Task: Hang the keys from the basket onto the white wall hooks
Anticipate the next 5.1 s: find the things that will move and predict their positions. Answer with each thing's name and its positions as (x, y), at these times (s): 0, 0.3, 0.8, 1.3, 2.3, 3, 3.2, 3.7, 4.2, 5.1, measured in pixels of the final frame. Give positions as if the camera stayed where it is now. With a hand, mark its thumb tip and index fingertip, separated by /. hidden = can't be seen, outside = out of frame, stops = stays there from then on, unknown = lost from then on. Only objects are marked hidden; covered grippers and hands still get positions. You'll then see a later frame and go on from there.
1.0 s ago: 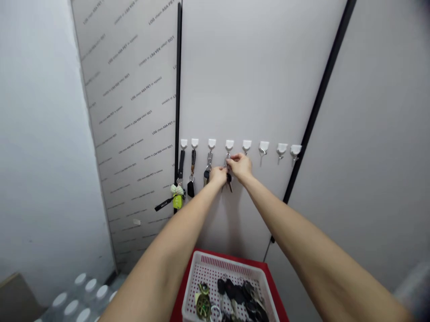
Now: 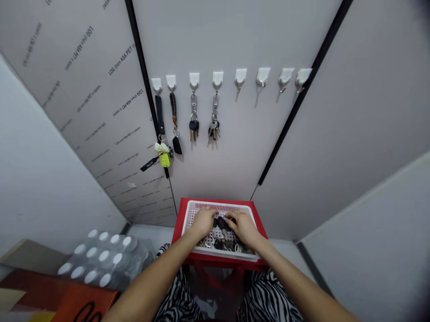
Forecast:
black-headed keys on small ring: (220, 222) (220, 220) (219, 218) (228, 175) (222, 182) (222, 182) (222, 182) (216, 185) (214, 188) (211, 190)
left hand: (212, 217)/(220, 213) (213, 217)/(219, 217) (216, 211)/(218, 208) (231, 170)/(230, 168) (232, 128)/(236, 121) (207, 181)/(208, 179) (207, 182)/(208, 184) (213, 198)/(217, 199) (209, 201)/(214, 202) (209, 201)/(213, 198)
right hand: (227, 219)/(224, 218) (220, 221)/(218, 216) (223, 218)/(216, 215) (232, 165)/(233, 171) (237, 116)/(234, 116) (245, 188)/(243, 189) (235, 192)/(232, 192) (223, 197)/(216, 199) (219, 198)/(214, 201) (215, 196)/(211, 196)

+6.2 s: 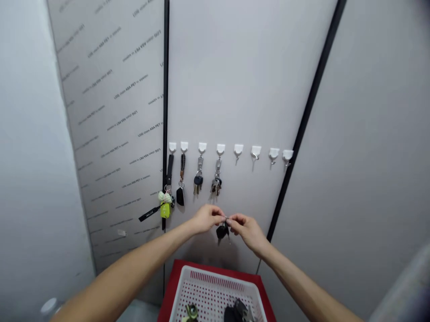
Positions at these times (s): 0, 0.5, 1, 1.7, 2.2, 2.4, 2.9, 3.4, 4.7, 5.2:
black-headed keys on small ring: (222, 231) (236, 164) (235, 175) stops
black-headed keys with long silver blade: hidden hidden outside (230, 320) (229, 312) (233, 293) (254, 187) (255, 171) stops
black-headed keys on large ring: hidden hidden hidden hidden hidden hidden hidden hidden outside (241, 314)
left hand: (225, 219)/(226, 221) (234, 169)/(236, 166) (230, 184)/(230, 177) (221, 316)/(225, 306) (226, 303)/(232, 302) (231, 288)/(235, 286) (250, 197)/(250, 185) (254, 181)/(255, 168) outside (235, 307)/(239, 307)
right hand: (228, 221)/(227, 224) (241, 158)/(241, 162) unknown

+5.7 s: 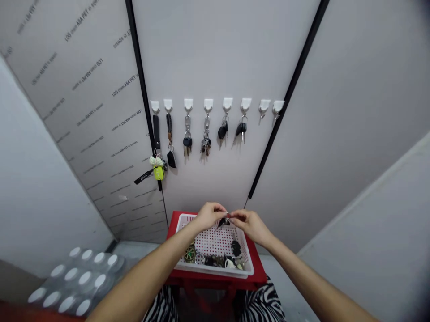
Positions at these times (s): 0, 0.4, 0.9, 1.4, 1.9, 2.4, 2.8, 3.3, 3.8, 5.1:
black-headed keys on large ring: (224, 221) (247, 175) (261, 124) (259, 131) stops
thick bunch of black and metal keys: hidden hidden hidden hidden hidden hidden (216, 260) (222, 258) (224, 256) (233, 199)
small bunch of black keys: (236, 247) (236, 247) (236, 247) (236, 247) (234, 246) (227, 236) (229, 222) (229, 233) (233, 249) (229, 240)
left hand: (226, 214)/(227, 216) (242, 182)/(243, 175) (258, 162)/(259, 155) (225, 197)/(227, 191) (216, 242)/(220, 238) (207, 232)/(210, 230) (206, 263)/(211, 257) (221, 253)/(227, 256) (222, 255)/(228, 257) (232, 204)/(234, 197)
right hand: (232, 219)/(228, 219) (255, 166)/(254, 170) (268, 114)/(269, 117) unknown

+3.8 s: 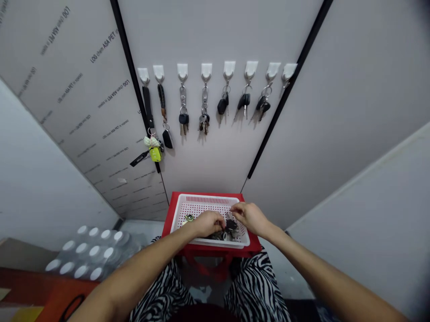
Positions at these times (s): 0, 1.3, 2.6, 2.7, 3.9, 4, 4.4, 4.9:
thick bunch of black and metal keys: (222, 231) (232, 177) (281, 93) (281, 94) (284, 96) (282, 96) stops
small bunch of black keys: (231, 224) (226, 216) stops
left hand: (221, 230)/(226, 231) (232, 182)/(233, 175) (234, 165)/(237, 163) (233, 167)/(235, 165) (221, 178)/(222, 176) (221, 178)/(222, 176) (222, 178)/(222, 176) (196, 118)/(177, 84)
right hand: (234, 213)/(229, 213) (241, 177)/(240, 180) (291, 83)/(287, 88) (293, 86)/(288, 89) (284, 87)/(281, 92) (282, 94)/(279, 97) (274, 116)/(266, 115) (234, 127)/(252, 87)

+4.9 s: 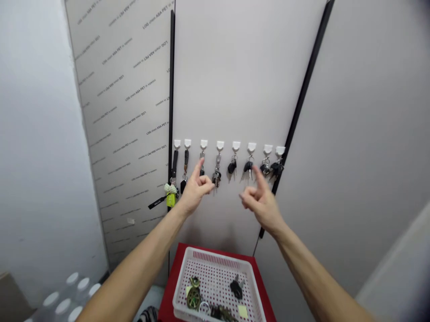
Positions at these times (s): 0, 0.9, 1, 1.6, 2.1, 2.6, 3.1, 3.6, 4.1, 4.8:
black strap keychain with neon yellow charm: (172, 186) (172, 186) (172, 186) (176, 188) (164, 177) (160, 163) (161, 199) (204, 273) (204, 274) (199, 264)
car key fob on braided leather strap: (185, 174) (185, 174) (185, 174) (181, 172) (177, 164) (173, 153) (177, 188) (211, 275) (201, 286) (207, 282)
dark-headed keys on silver clip: (202, 168) (202, 168) (202, 168) (198, 168) (194, 166) (202, 179) (217, 255) (220, 274) (218, 283) hidden
silver key bunch on silver clip: (217, 174) (217, 174) (217, 174) (217, 174) (217, 174) (217, 174) (217, 174) (217, 174) (217, 174) (219, 158)
black-headed keys on small ring: (232, 167) (232, 167) (232, 167) (232, 167) (232, 167) (232, 167) (232, 167) (232, 167) (232, 167) (236, 153)
left hand: (214, 186)/(203, 161) (178, 172)/(170, 164) (182, 170)/(171, 161) (181, 165)/(180, 163) (179, 151)/(178, 149) (177, 141)/(176, 142) (186, 167)/(187, 164) (219, 256)/(225, 249) (216, 262)/(218, 253) (218, 157)/(218, 154)
right hand: (241, 196)/(252, 169) (226, 185)/(224, 184) (213, 174)/(213, 172) (199, 159)/(199, 163) (195, 155)/(197, 162) (201, 169)/(205, 175) (219, 244)/(220, 250) (227, 276)/(224, 280) (235, 217)/(230, 213) (238, 150)/(235, 154)

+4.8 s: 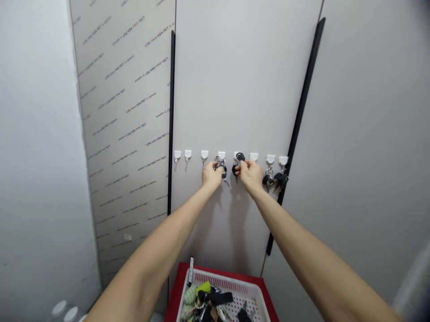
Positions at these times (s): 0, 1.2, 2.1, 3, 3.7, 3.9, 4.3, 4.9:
silver key bunch on silver clip: (221, 169) (249, 315) hidden hidden hidden hidden hidden hidden
black-headed keys with long silver blade: (251, 177) (251, 177) (259, 176) (261, 157) (257, 154) (255, 150) (254, 159) (232, 255)
black-headed keys on large ring: (268, 180) (268, 180) (268, 180) hidden (257, 228) (255, 243) (255, 265) (242, 299)
thick bunch of black and metal keys: (280, 179) (280, 179) (284, 177) hidden (267, 227) (266, 244) (266, 263) (251, 295)
left hand: (220, 168)/(220, 165) (246, 312)/(249, 304) (269, 179)/(269, 185) (271, 159)/(276, 163) (257, 158)/(259, 166) (257, 152)/(257, 159) (253, 162)/(251, 168) (231, 257)/(222, 272)

